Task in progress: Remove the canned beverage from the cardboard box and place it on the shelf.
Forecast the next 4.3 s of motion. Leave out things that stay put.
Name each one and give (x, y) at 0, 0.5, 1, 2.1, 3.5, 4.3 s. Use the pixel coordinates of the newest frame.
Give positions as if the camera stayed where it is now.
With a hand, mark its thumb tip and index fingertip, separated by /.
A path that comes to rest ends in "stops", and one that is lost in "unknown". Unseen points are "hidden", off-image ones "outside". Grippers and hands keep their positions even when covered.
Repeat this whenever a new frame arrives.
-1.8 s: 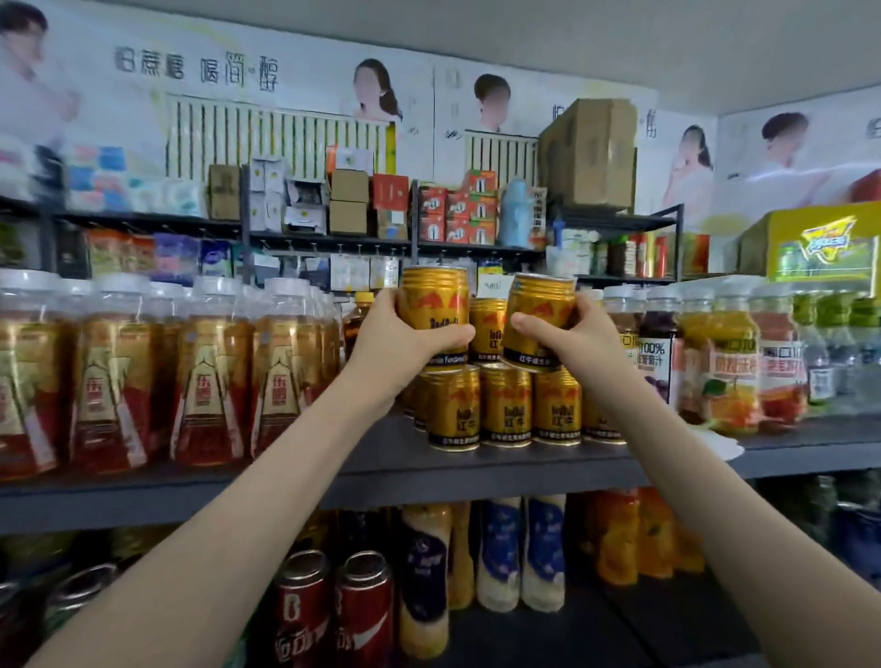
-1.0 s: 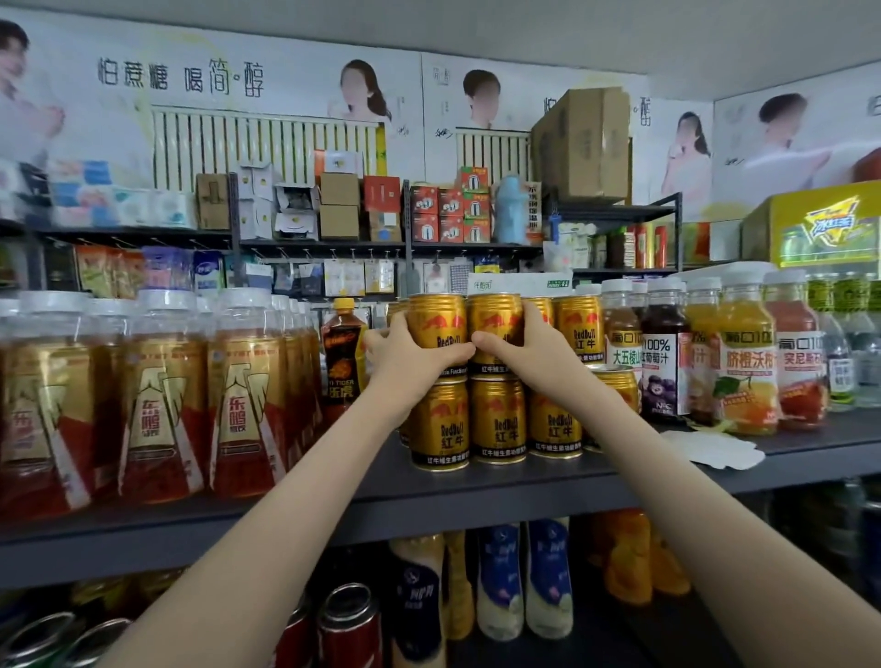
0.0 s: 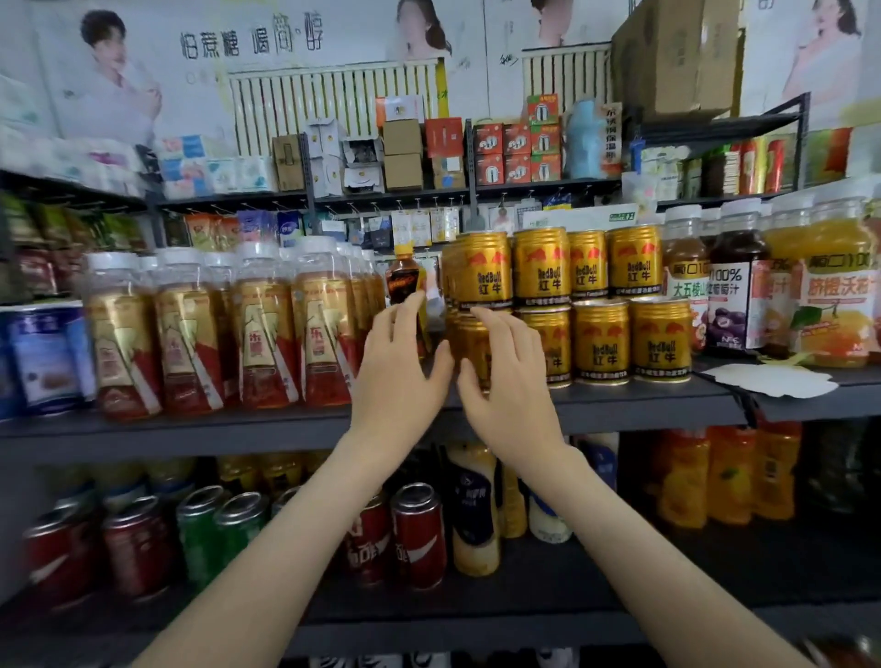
gold Red Bull can: hidden hidden outside outside outside (304, 377)
left hand: (446, 339)/(421, 284) outside outside outside outside (314, 363)/(311, 285)
right hand: (466, 358)/(474, 311) outside outside outside outside (333, 390)/(394, 290)

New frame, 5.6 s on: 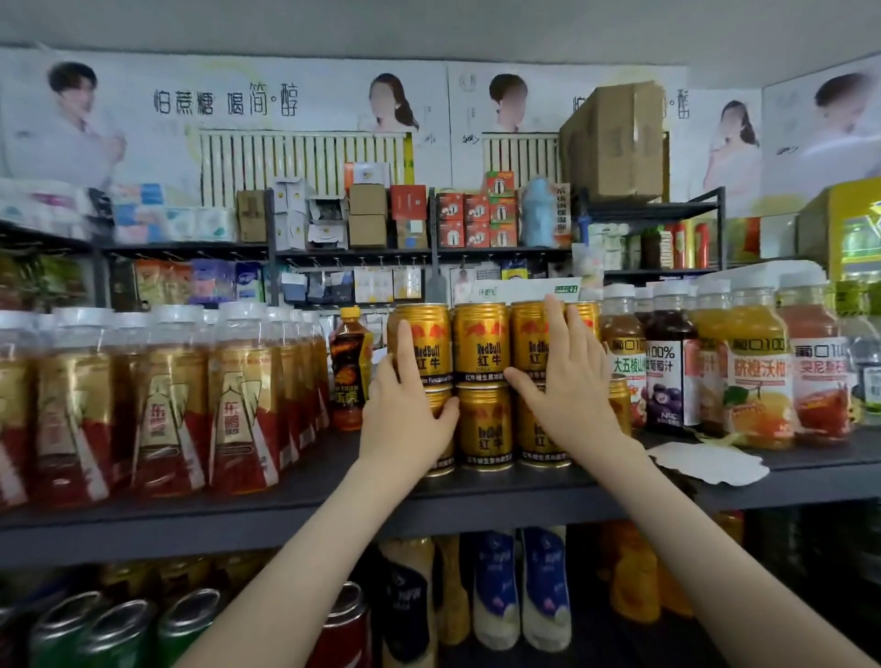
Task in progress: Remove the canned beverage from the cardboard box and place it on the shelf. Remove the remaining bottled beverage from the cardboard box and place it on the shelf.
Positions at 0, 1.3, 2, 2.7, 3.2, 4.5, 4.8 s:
gold Red Bull can: outside outside outside outside hidden outside (451, 441)
right hand: (507, 362)/(552, 294) outside outside outside unknown

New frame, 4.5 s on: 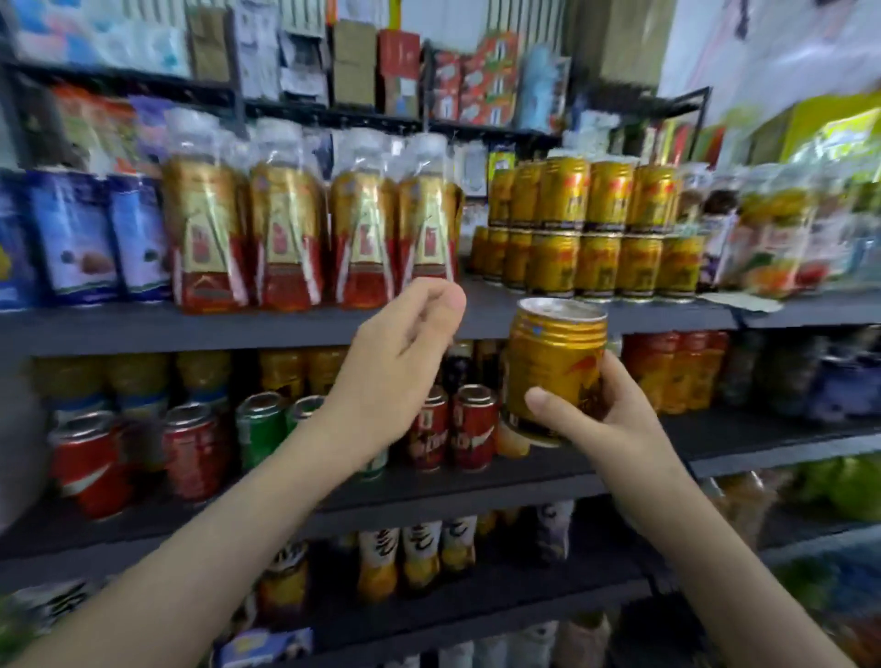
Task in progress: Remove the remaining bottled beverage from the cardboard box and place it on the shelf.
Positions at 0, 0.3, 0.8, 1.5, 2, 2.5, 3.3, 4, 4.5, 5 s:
gold Red Bull can: (555, 369) (725, 235) (716, 202) (694, 203) stops
left hand: (463, 281)/(477, 298) (574, 257)/(561, 222) (600, 236)/(557, 179) (586, 249)/(560, 178) (510, 332)/(491, 278) outside outside outside outside outside
right hand: (531, 401)/(543, 341) (693, 239)/(726, 204) (690, 208)/(724, 191) (667, 226)/(722, 180) (518, 342)/(519, 288) outside outside outside outside outside

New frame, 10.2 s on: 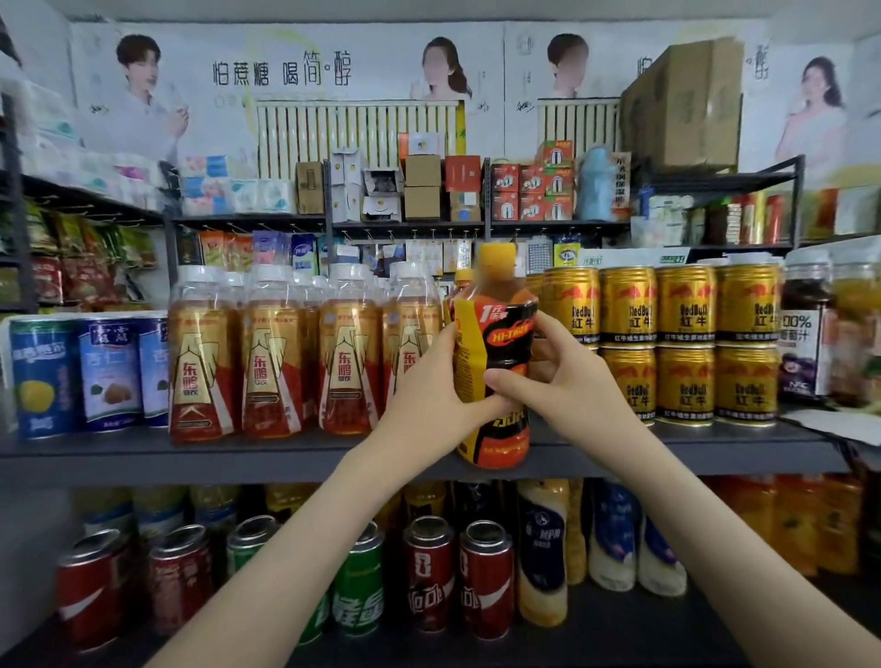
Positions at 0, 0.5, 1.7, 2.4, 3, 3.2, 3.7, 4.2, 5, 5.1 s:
black and yellow Hi-Tiger bottle: (496, 358) (484, 347) (446, 279) stops
black and yellow Hi-Tiger bottle: hidden hidden hidden outside outside outside outside outside outside (70, 604)
left hand: (525, 392)/(498, 323) (437, 394)/(435, 320) (338, 561)/(351, 523) unknown
right hand: (486, 370)/(508, 302) (464, 409)/(495, 298) (385, 543)/(383, 491) outside outside outside outside outside outside outside/(24, 610)

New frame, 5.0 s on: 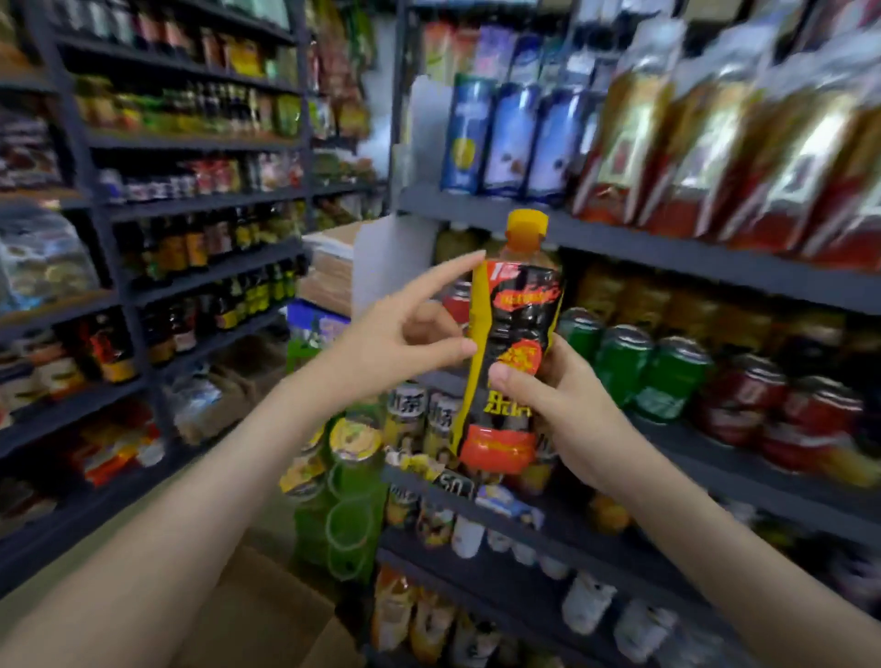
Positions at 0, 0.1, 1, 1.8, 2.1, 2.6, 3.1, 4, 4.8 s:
black and yellow Hi-Tiger bottle: (511, 344) (599, 311) outside outside outside stops
left hand: (473, 348)/(482, 257) (559, 300)/(567, 215) (743, 198)/(764, 128) (649, 160)/(656, 81) (656, 145)/(670, 37) (650, 137)/(653, 29) (688, 217)/(730, 107) (788, 220)/(822, 128) (810, 267)/outside
right hand: (490, 376)/(495, 337) (578, 337)/(583, 303) outside outside (725, 177)/(835, 25) (660, 199)/(722, 68) (731, 212)/(807, 70) (818, 217)/outside outside

